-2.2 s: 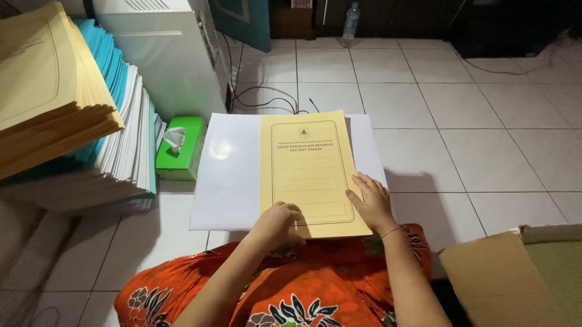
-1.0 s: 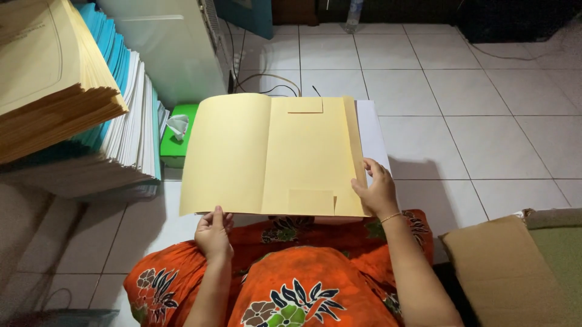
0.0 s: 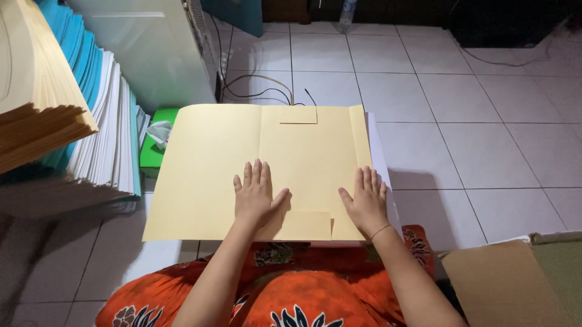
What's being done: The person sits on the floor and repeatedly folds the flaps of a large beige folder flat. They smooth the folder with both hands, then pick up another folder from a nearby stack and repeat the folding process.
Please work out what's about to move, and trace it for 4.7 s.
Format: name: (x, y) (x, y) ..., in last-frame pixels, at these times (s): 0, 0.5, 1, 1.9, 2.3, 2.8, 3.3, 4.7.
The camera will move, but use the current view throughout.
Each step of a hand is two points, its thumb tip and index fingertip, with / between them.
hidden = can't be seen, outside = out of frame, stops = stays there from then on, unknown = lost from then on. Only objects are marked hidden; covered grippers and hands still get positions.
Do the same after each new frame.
left hand: (289, 189)/(266, 166) (289, 195)/(264, 170) (288, 193)/(264, 168) (291, 192)/(267, 167) (293, 191)/(268, 167) (294, 189)/(268, 166) (295, 192)/(269, 169) (277, 185)/(264, 166)
right hand: (341, 188)/(358, 172) (334, 118)/(354, 112) (346, 214)/(368, 196) (344, 188)/(365, 173) (346, 168)/(366, 155) (336, 137)/(354, 126) (346, 186)/(367, 170) (282, 233)/(293, 201)

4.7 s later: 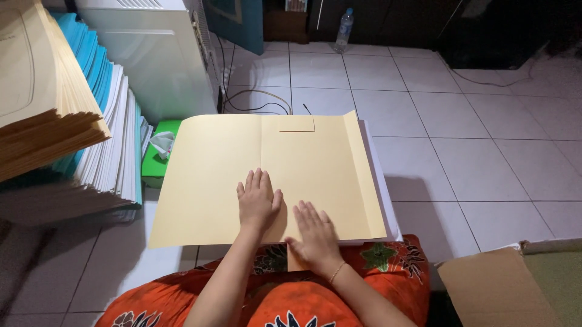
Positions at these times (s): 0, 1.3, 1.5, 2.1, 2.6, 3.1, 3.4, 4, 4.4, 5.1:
beige paper folder: (269, 176) (268, 175) (268, 175) (268, 176) (265, 172) (261, 176) (258, 181) (257, 176) stops
left hand: (278, 191)/(266, 172) (279, 191)/(266, 174) (279, 192)/(266, 174) (278, 191)/(266, 175) (299, 202)/(267, 176) (296, 207)/(264, 183) (285, 163)/(256, 146) (283, 209)/(259, 182) (278, 174)/(256, 154) (272, 228)/(252, 199)
right hand: (284, 237)/(294, 206) (302, 222)/(320, 199) (272, 233)/(281, 208) (301, 223)/(319, 198) (336, 215)/(356, 195) (331, 162)/(348, 151) (328, 164)/(345, 152) stops

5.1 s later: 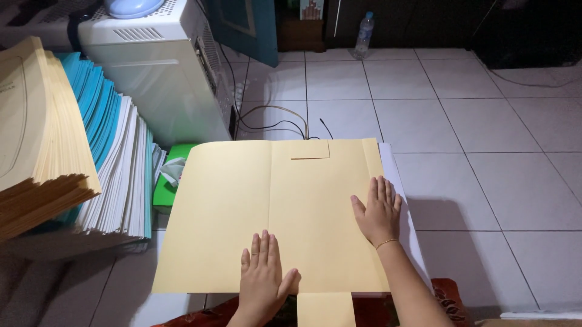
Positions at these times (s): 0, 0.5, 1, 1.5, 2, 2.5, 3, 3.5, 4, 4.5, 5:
beige paper folder: (276, 211) (275, 215) (275, 214) (275, 215) (275, 216) (272, 218) (278, 216) (274, 216) (275, 215) (276, 212) (294, 208)
left hand: (295, 269)/(273, 237) (297, 166)/(275, 149) (299, 286)/(277, 252) (334, 187)/(310, 165) (330, 154)/(314, 147) (327, 154)/(300, 139) (294, 151)/(269, 143) (351, 167)/(336, 144) (343, 160)/(319, 142) (290, 168)/(269, 152) (283, 230)/(259, 206)
right hand: (355, 198)/(375, 179) (354, 198)/(374, 182) (354, 199)/(374, 185) (353, 200)/(374, 185) (352, 202)/(374, 185) (351, 201)/(372, 185) (352, 200)/(373, 184) (352, 199)/(373, 183) (352, 199)/(373, 183) (351, 195)/(371, 180) (375, 191)/(394, 178)

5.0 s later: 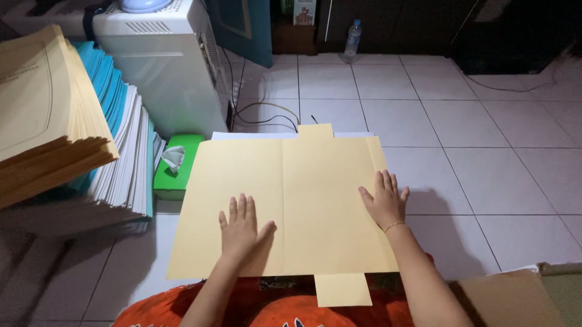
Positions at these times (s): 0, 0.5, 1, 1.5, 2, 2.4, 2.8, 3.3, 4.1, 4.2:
beige paper folder: (285, 202) (286, 202) (276, 220) (279, 218) (274, 223) (277, 218) (270, 230) (271, 225) (260, 233) (255, 238)
left hand: (274, 221)/(251, 199) (237, 219)/(206, 206) (232, 235)/(205, 221) (223, 234)/(209, 217) (295, 246)/(295, 220) (216, 233)/(185, 227) (286, 250)/(284, 226) (256, 233)/(229, 218) (251, 234)/(226, 221) (285, 245)/(270, 222)
right hand: (361, 186)/(378, 174) (357, 180)/(374, 167) (345, 226)/(366, 209) (353, 237)/(366, 218) (296, 245)/(297, 222) (358, 235)/(381, 221) (295, 252)/(291, 230) (326, 235)/(346, 217) (328, 236)/(349, 220) (297, 246)/(305, 223)

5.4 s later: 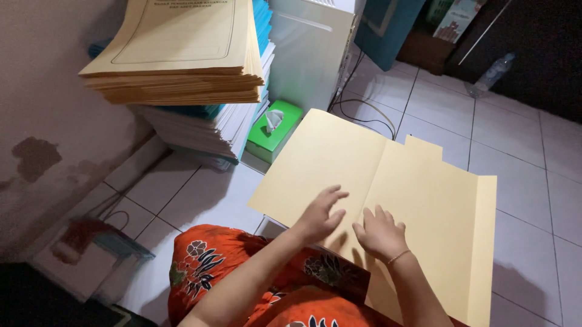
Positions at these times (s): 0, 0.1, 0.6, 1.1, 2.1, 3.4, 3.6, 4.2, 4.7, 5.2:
beige paper folder: (182, 27) (182, 27) (186, 26) (193, 24) (398, 206) (404, 221) (406, 219) (361, 193) (369, 204) (381, 208)
left hand: (343, 214)/(347, 194) (298, 173)/(299, 155) (160, 87)/(147, 63) (155, 77)/(157, 62) (363, 252)/(368, 252) (387, 289)/(364, 264) (393, 297)/(371, 261) (314, 214)/(299, 241) (284, 219)/(259, 214) (257, 207)/(251, 202)
right hand: (354, 225)/(364, 210) (328, 189)/(337, 169) (236, 77)/(229, 65) (244, 73)/(233, 65) (427, 309)/(428, 298) (447, 305)/(459, 290) (447, 304)/(461, 286) (409, 296)/(432, 279) (476, 316)/(488, 299) outside/(502, 316)

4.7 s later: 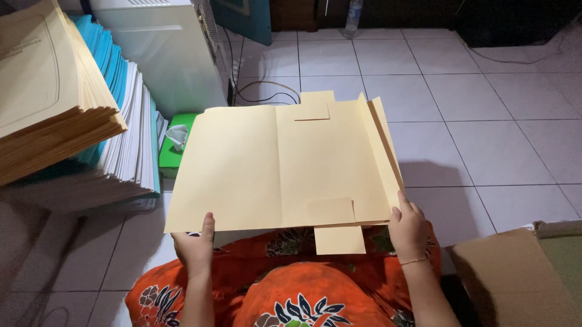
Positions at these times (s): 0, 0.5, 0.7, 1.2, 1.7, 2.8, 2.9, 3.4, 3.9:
beige paper folder: (284, 164) (295, 163) (287, 164) (285, 170) (285, 179) stops
left hand: (210, 215)/(188, 224) (182, 218)/(176, 216) (171, 220)/(171, 220) (248, 200)/(231, 190) (303, 206)/(284, 180) stops
right hand: (397, 209)/(400, 192) (406, 213)/(412, 198) (404, 212)/(405, 201) (401, 216)/(401, 203) (365, 215)/(384, 188) (363, 190)/(389, 171) (357, 158)/(380, 142) (353, 147)/(374, 133) (363, 176)/(388, 160)

